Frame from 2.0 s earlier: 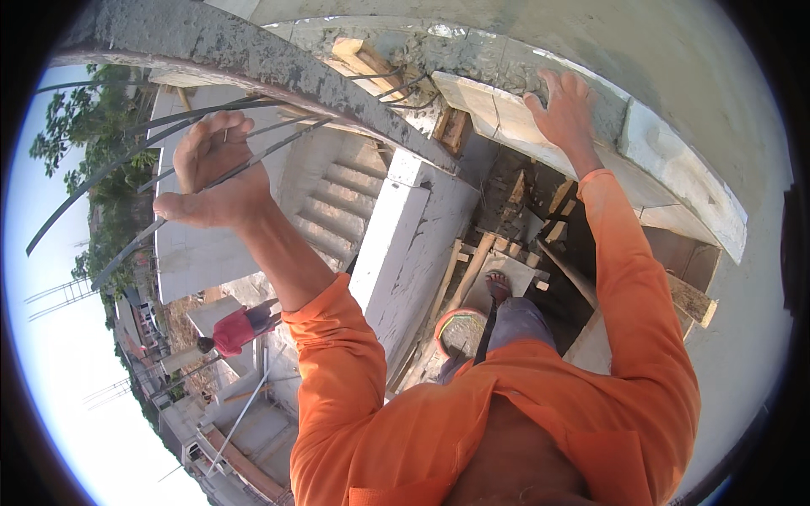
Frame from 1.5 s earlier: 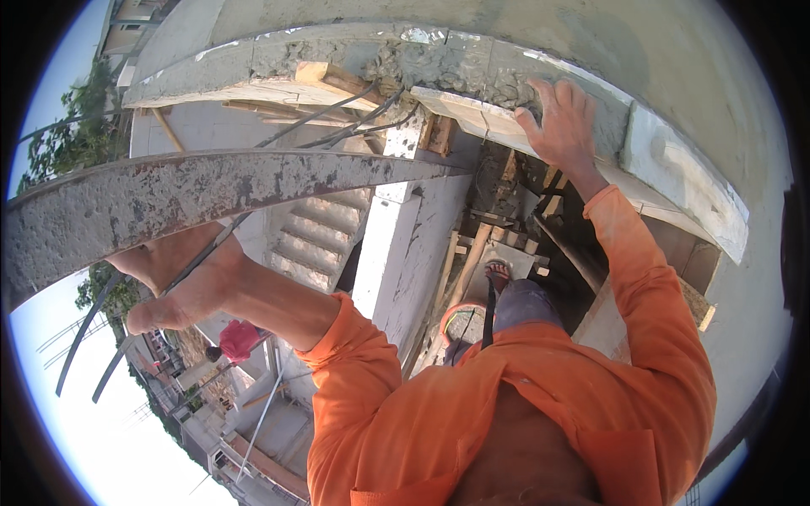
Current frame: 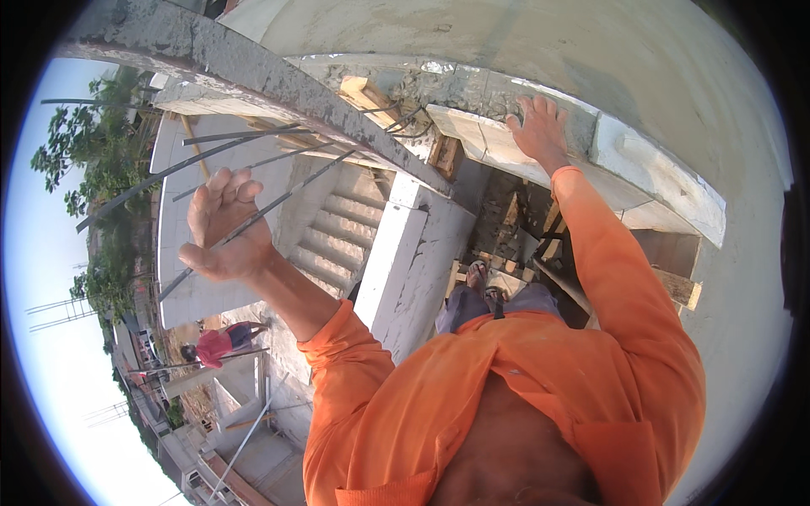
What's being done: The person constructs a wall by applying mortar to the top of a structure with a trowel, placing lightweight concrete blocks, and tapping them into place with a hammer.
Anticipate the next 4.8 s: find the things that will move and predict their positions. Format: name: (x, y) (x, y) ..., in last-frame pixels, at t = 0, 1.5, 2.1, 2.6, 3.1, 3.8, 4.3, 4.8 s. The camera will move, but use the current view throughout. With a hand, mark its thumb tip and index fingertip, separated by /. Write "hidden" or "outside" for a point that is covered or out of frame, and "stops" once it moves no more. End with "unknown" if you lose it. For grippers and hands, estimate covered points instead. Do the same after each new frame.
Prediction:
left hand: (179, 256)/(195, 186) (163, 46)/(187, 9) (96, 119)/(122, 85) unknown

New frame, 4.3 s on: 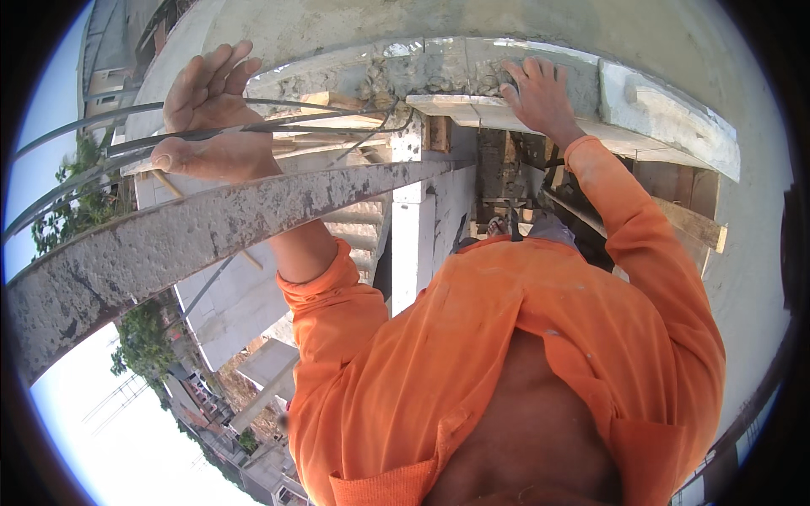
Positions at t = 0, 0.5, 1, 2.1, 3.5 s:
left hand: (155, 179)/(192, 61) (190, 159)/(208, 82) (140, 157)/(190, 56) (214, 183)/(246, 154) outside

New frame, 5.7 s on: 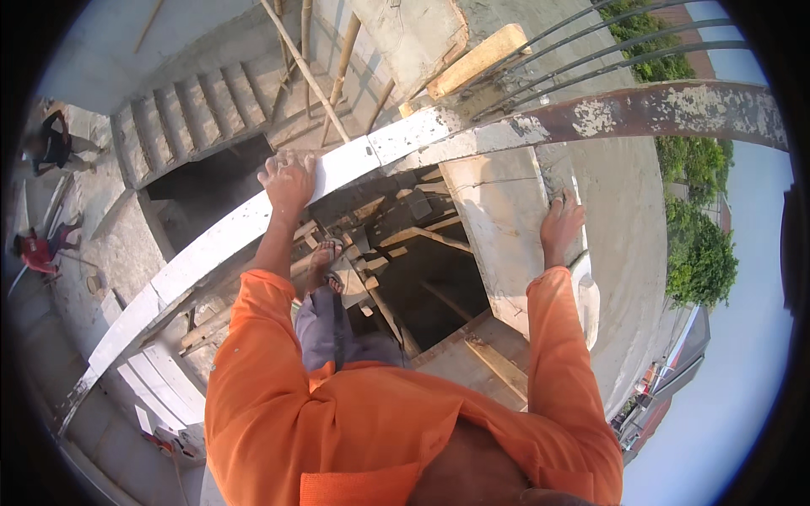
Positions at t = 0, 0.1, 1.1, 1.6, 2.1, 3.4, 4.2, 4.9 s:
left hand: (316, 156)/(298, 147) (309, 158)/(292, 155) (316, 163)/(303, 162) (368, 175)/(366, 150) (283, 179)/(275, 186) unknown
right hand: (557, 200)/(566, 189) (557, 199)/(567, 188) (558, 204)/(567, 191) (559, 207)/(567, 194) (560, 212)/(567, 201) (553, 227)/(559, 215) (558, 199)/(564, 192) (453, 205)/(457, 196)

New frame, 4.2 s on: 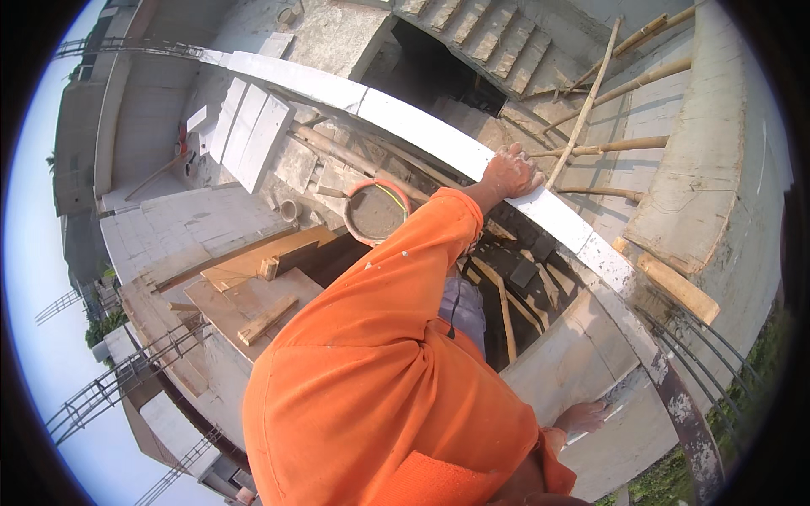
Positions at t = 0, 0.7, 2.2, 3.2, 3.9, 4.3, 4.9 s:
left hand: (538, 178)/(527, 167) (348, 289)/(348, 285) (253, 330)/(255, 325) (219, 294)/(220, 289) (221, 227)/(227, 227) (224, 217)/(227, 219) (221, 142)/(222, 143)
right hand: (599, 403)/(604, 404) (569, 327)/(574, 325) (427, 180)/(435, 182) (398, 118)/(416, 103) (330, 73)/(355, 54) (326, 74)/(349, 58) (279, 210)/(289, 217)

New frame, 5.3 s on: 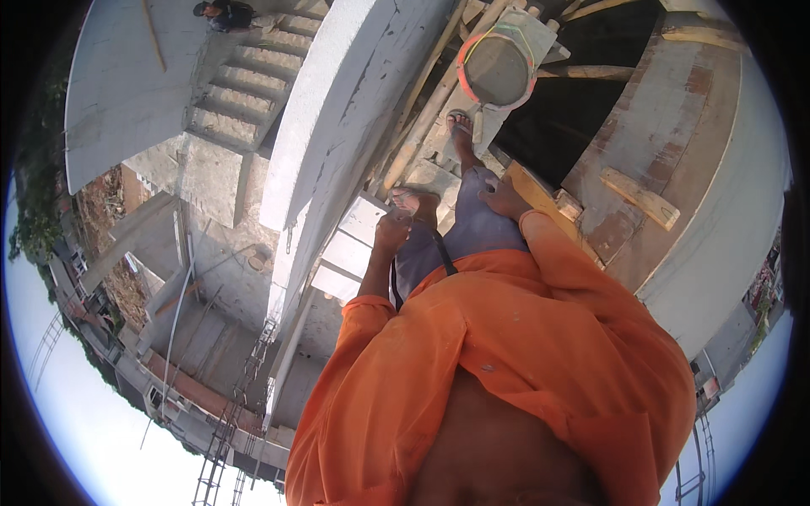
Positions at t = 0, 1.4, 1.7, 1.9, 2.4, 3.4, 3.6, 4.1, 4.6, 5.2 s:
steel trowel with wooden handle: (480, 108) (489, 92) (486, 92) (474, 96) (321, 234) (287, 242) (287, 246) (280, 283) (282, 282) (426, 129)
left hand: (410, 217)/(412, 217) (484, 119)/(480, 118) (477, 125)/(474, 114) (461, 142)/(461, 126) (331, 274)/(334, 265) (295, 251)/(294, 246) (294, 254)/(293, 249) (287, 312)/(284, 307) (298, 314)/(295, 309) (427, 175)/(418, 169)
right hand: (482, 194)/(490, 177) (480, 191)/(489, 171) (484, 194)/(491, 170) (488, 195)/(493, 170) (466, 200)/(462, 179) (262, 176)/(261, 163) (262, 176)/(262, 165) (263, 173)/(264, 161) (260, 182)/(259, 172) (450, 193)/(444, 182)

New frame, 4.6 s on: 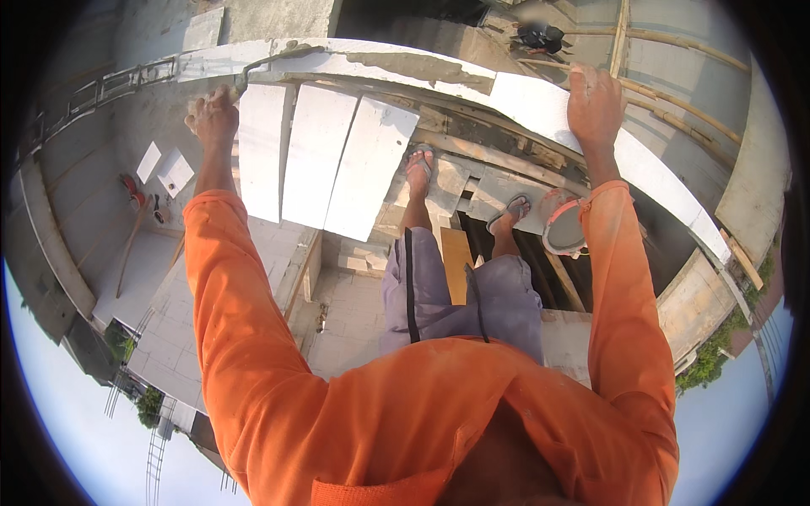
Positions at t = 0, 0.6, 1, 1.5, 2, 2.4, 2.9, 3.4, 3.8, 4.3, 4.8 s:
steel trowel with wooden handle: (278, 58) (534, 198) (564, 212) (568, 241) (441, 148) (264, 58) (242, 57) (314, 60) (323, 61) (344, 69) (497, 190)
left hand: (223, 109)/(225, 98) (501, 214)/(499, 200) (549, 216)/(548, 205) (541, 241)/(544, 228) (397, 199)/(395, 181) (297, 108)/(289, 105) (298, 56)/(306, 49) (386, 80)/(382, 79) (399, 83)/(397, 84) (429, 107)/(425, 105) (497, 243)/(487, 234)
right hand: (574, 72)/(574, 64) (533, 275)/(536, 263) (519, 288)/(525, 274) (524, 289)/(530, 279) (603, 180)/(613, 159) (564, 75)/(572, 58) (568, 83)/(572, 71) (557, 79)/(560, 67) (554, 81)/(561, 68) (547, 78)/(559, 66) (594, 227)/(599, 207)

